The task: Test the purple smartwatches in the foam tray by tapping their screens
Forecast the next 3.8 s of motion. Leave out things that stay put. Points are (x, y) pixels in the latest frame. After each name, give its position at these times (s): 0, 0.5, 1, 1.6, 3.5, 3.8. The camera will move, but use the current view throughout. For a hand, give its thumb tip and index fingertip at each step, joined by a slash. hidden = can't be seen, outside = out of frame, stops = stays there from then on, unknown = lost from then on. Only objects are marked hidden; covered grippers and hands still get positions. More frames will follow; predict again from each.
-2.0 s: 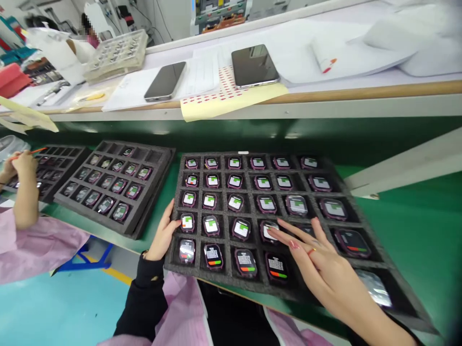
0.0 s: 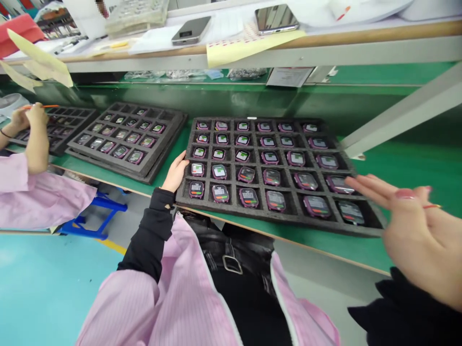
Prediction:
left hand: (189, 154)/(189, 151) (187, 151)/(189, 149) (187, 150)/(189, 148) (186, 152)/(188, 149) (188, 163)/(183, 152) (190, 166)/(184, 152)
right hand: (405, 192)/(345, 183) (432, 228)/(385, 202) (389, 227)/(379, 211) (388, 228)/(384, 214) unknown

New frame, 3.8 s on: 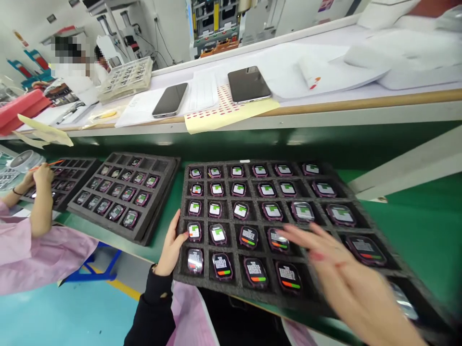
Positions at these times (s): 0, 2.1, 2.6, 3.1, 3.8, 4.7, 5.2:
black foam tray of purple smartwatches: (260, 217) (261, 235) (256, 236) stops
left hand: (187, 230)/(181, 209) (185, 213)/(182, 201) (185, 203)/(183, 192) (185, 203)/(183, 192) (187, 206)/(184, 193) (188, 208)/(183, 194) (187, 210)/(183, 195)
right hand: (290, 255)/(265, 233) (453, 263)/(403, 253) (398, 251)/(356, 233) (368, 242)/(329, 226) (336, 240)/(304, 230) (293, 238)/(268, 230) (264, 233)/(243, 225)

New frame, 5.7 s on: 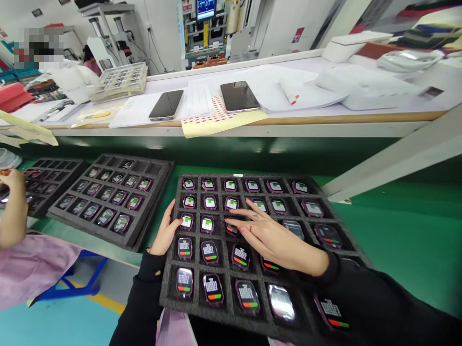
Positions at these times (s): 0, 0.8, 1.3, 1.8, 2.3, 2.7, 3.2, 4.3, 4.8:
left hand: (181, 219)/(176, 200) (181, 219)/(176, 199) (182, 218)/(176, 199) (181, 219)/(176, 199) (183, 219)/(176, 200) (182, 218)/(177, 199) (182, 219)/(177, 199) (184, 192)/(182, 185) (184, 195)/(179, 184)
right hand: (239, 228)/(224, 224) (245, 230)/(230, 226) (245, 220)/(235, 221) (221, 230)/(205, 226) (217, 225)/(204, 223) (226, 219)/(211, 218) (228, 213)/(214, 210) (239, 204)/(224, 199) (244, 208)/(230, 203)

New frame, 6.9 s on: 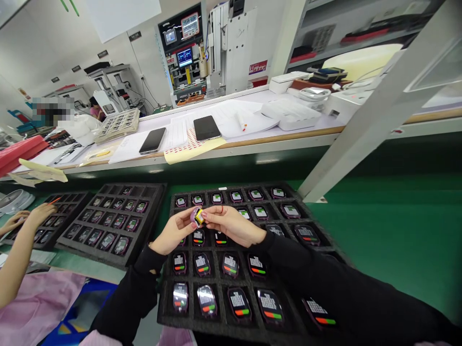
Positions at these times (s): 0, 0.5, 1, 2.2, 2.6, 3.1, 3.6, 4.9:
purple smartwatch: (198, 216) (192, 209) (183, 214) stops
left hand: (198, 223)/(200, 206) (195, 219)/(189, 198) (187, 214)/(186, 209) (186, 218)/(185, 211) (166, 214)/(164, 206) (169, 217)/(168, 215) stops
right hand: (198, 214)/(201, 216) (201, 202)/(206, 207) (229, 201)/(227, 206) (248, 217)/(237, 216) (272, 210)/(256, 207) (274, 211)/(258, 209) (307, 208)/(286, 208) (279, 189)/(264, 192)

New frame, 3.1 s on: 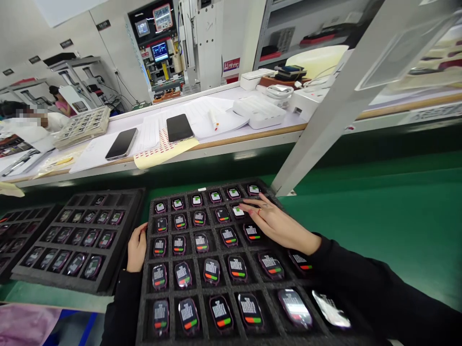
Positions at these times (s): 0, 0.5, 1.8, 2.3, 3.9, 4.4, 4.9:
right hand: (249, 212)/(235, 210) (278, 206)/(260, 207) (252, 188)/(240, 192) (237, 194)/(226, 197) (187, 205)/(185, 207) (172, 214)/(172, 211) (161, 218)/(160, 214)

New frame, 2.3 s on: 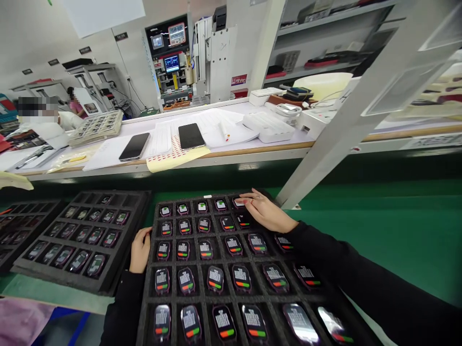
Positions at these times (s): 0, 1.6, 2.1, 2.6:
right hand: (243, 202)/(232, 205) (194, 210)/(190, 211) (178, 218)/(177, 214) (166, 220)/(166, 217)

